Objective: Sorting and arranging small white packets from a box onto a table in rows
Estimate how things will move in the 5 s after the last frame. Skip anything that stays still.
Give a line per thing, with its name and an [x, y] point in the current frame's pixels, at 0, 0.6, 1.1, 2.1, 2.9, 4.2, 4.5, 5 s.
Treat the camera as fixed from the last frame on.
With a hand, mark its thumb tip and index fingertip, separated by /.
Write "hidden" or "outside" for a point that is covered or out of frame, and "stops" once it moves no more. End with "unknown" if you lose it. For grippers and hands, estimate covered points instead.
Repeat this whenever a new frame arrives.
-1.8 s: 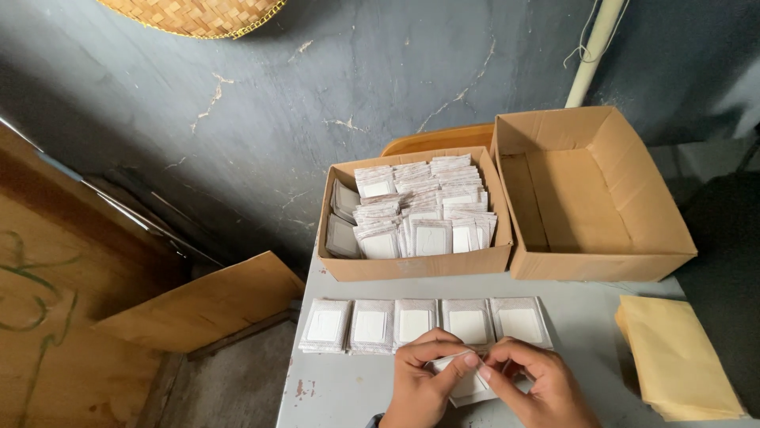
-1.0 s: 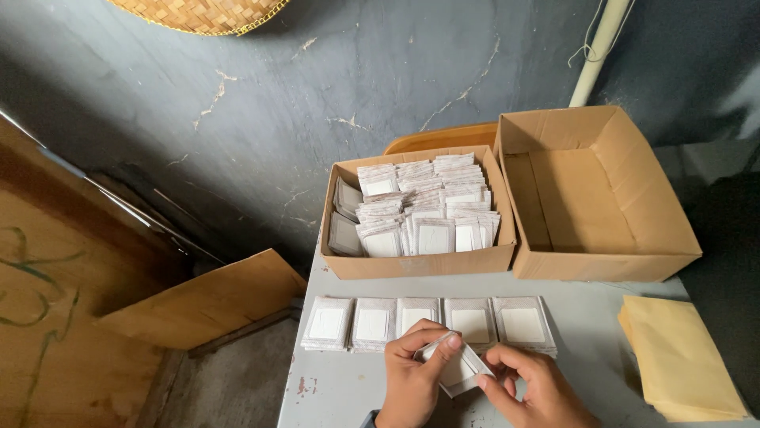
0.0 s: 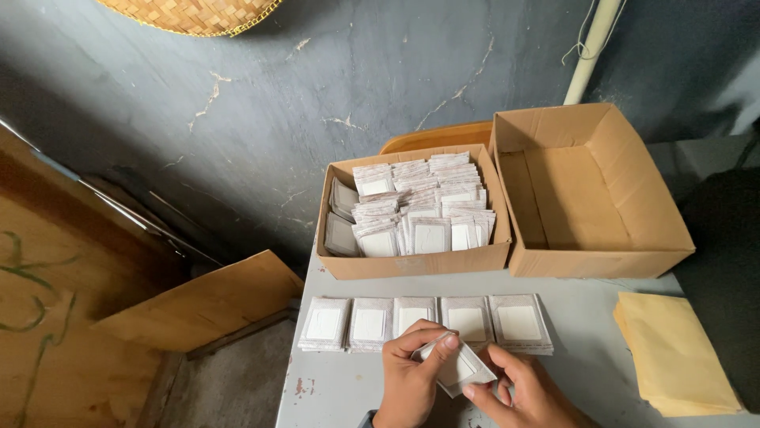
small bunch of white packets: [460, 366] [458, 368] [464, 371] [489, 342] [472, 348] [429, 332] [371, 319] [371, 316]
left hand: [456, 339]/[458, 342] [453, 338]/[456, 339] [463, 342]/[466, 345] [489, 371]/[473, 361] [463, 345]/[454, 360] [417, 315]/[415, 307] [363, 300]/[354, 290] [364, 299]/[349, 289]
right hand: [467, 388]/[471, 381] [465, 392]/[468, 382] [474, 388]/[485, 395] [501, 345]/[491, 350] [475, 372]/[465, 339] [490, 354]/[483, 353] [484, 359]/[479, 358] [484, 361]/[480, 359]

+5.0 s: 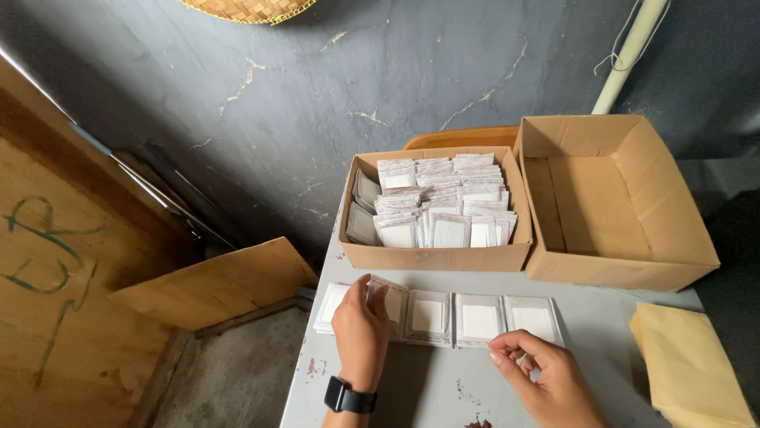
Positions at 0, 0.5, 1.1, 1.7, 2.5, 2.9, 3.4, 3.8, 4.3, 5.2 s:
small bunch of white packets: [450, 232] [450, 232] [450, 232] [450, 232] [450, 232] [450, 232] [454, 234] [459, 229] [493, 320] [498, 328]
left hand: [381, 288]/[367, 278] [380, 295]/[370, 277] [411, 301]/[403, 309] [407, 307]/[399, 309] [412, 293]/[414, 283] [428, 247]/[431, 240] [443, 230]/[450, 221] [438, 220]/[439, 221] [496, 339]/[488, 315] [480, 343]/[490, 333]
right hand: [497, 358]/[493, 355] [497, 358]/[493, 358] [497, 360]/[494, 358] [496, 362]/[494, 361] [491, 369]/[530, 391] [490, 370]/[521, 387] [493, 361]/[524, 381] [500, 354]/[504, 360] [512, 340]/[506, 357] [506, 354]/[497, 337]

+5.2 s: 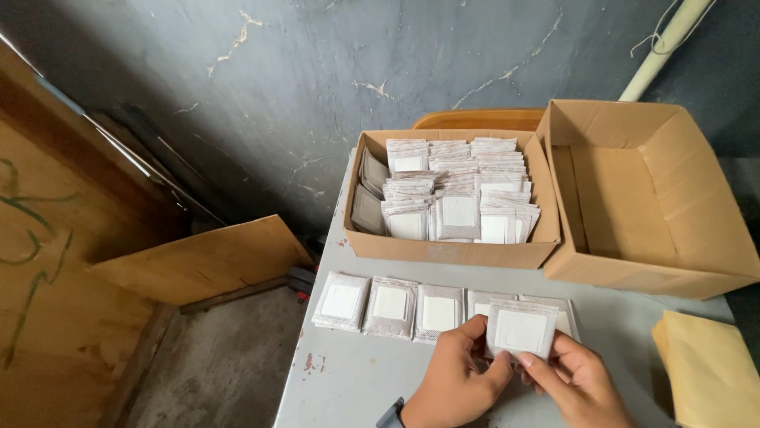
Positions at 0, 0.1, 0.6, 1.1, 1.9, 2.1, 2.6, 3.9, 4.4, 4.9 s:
small bunch of white packets: [520, 332] [521, 332] [513, 326] [531, 324] [521, 347] [518, 354] [518, 363] [395, 299] [390, 304] [400, 306]
left hand: [507, 352]/[518, 340] [508, 352]/[517, 338] [515, 357]/[516, 332] [503, 337]/[500, 342] [498, 331]/[493, 342] [498, 330]/[492, 342] [497, 328]/[496, 338] [380, 317]/[391, 312] [376, 328]/[389, 327] [388, 310]/[400, 304]
right hand: [524, 358]/[514, 338] [523, 357]/[513, 340] [531, 350]/[521, 356] [552, 337]/[543, 347] [546, 342]/[532, 350] [543, 347]/[530, 360] [544, 345]/[548, 372] [542, 350]/[536, 348] [537, 353]/[533, 355] [536, 357]/[533, 360]

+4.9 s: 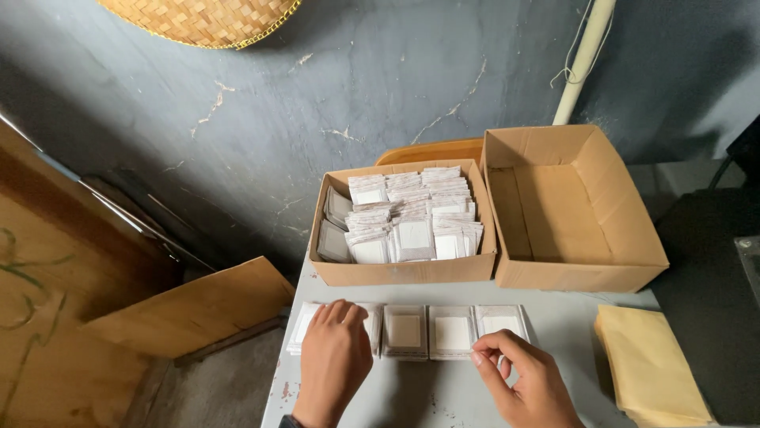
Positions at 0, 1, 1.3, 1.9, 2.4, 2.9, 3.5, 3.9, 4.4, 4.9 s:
small bunch of white packets: [413, 238] [417, 236] [413, 227] [467, 323] [466, 337] [463, 336] [468, 345] [455, 368] [449, 375] [456, 348]
left hand: [351, 330]/[362, 323] [405, 245]/[398, 228] [392, 231]/[396, 221] [439, 327]/[437, 307] [461, 359]/[462, 340] [460, 356]/[456, 363] [458, 355]/[440, 379] [456, 353]/[438, 378] [458, 354]/[444, 380] [465, 365]/[468, 359]
right hand: [480, 357]/[478, 360] [483, 352]/[482, 357] [485, 351]/[485, 355] [476, 354]/[469, 345] [472, 359]/[462, 330] [473, 361]/[462, 353] [481, 355]/[463, 351] [465, 371]/[451, 365] [464, 392]/[476, 400] [479, 357]/[484, 378]

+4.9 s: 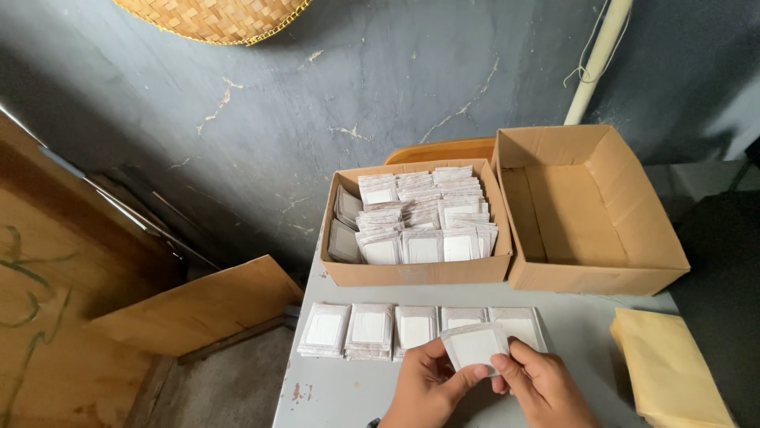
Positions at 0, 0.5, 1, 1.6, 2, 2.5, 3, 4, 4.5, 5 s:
small bunch of white packets: [476, 350] [479, 340] [478, 348] [479, 373] [474, 381] [467, 376] [478, 352] [415, 329] [366, 320] [373, 320]
left hand: [489, 368]/[490, 362] [481, 364]/[475, 361] [455, 341]/[456, 369] [473, 354]/[477, 374] [478, 356]/[453, 385] [469, 351]/[443, 381] [489, 371]/[483, 370] [408, 327]/[412, 317] [395, 321]/[399, 305] [383, 335]/[372, 315]
right hand: [498, 360]/[503, 381] [499, 355]/[495, 369] [486, 370]/[497, 394] [495, 362]/[526, 388] [488, 371]/[521, 400] [475, 397]/[478, 394] [504, 357]/[505, 383] [505, 353]/[489, 353] [502, 357]/[492, 352] [498, 361]/[491, 352]

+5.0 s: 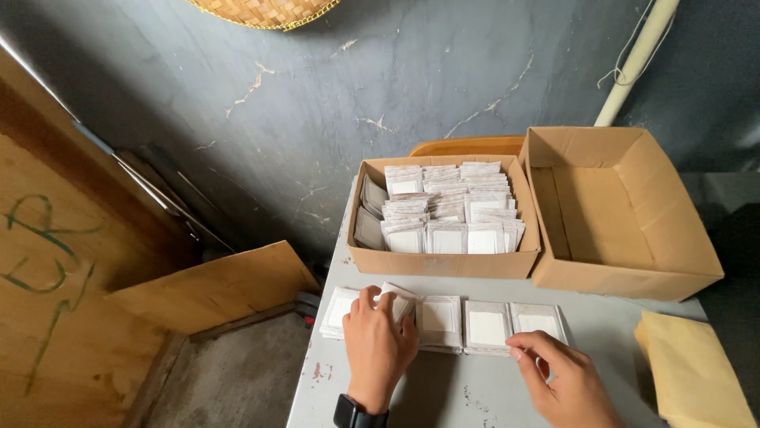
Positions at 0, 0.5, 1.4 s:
left hand: [404, 321]/[394, 302] [388, 325]/[391, 322] [375, 326]/[378, 333]

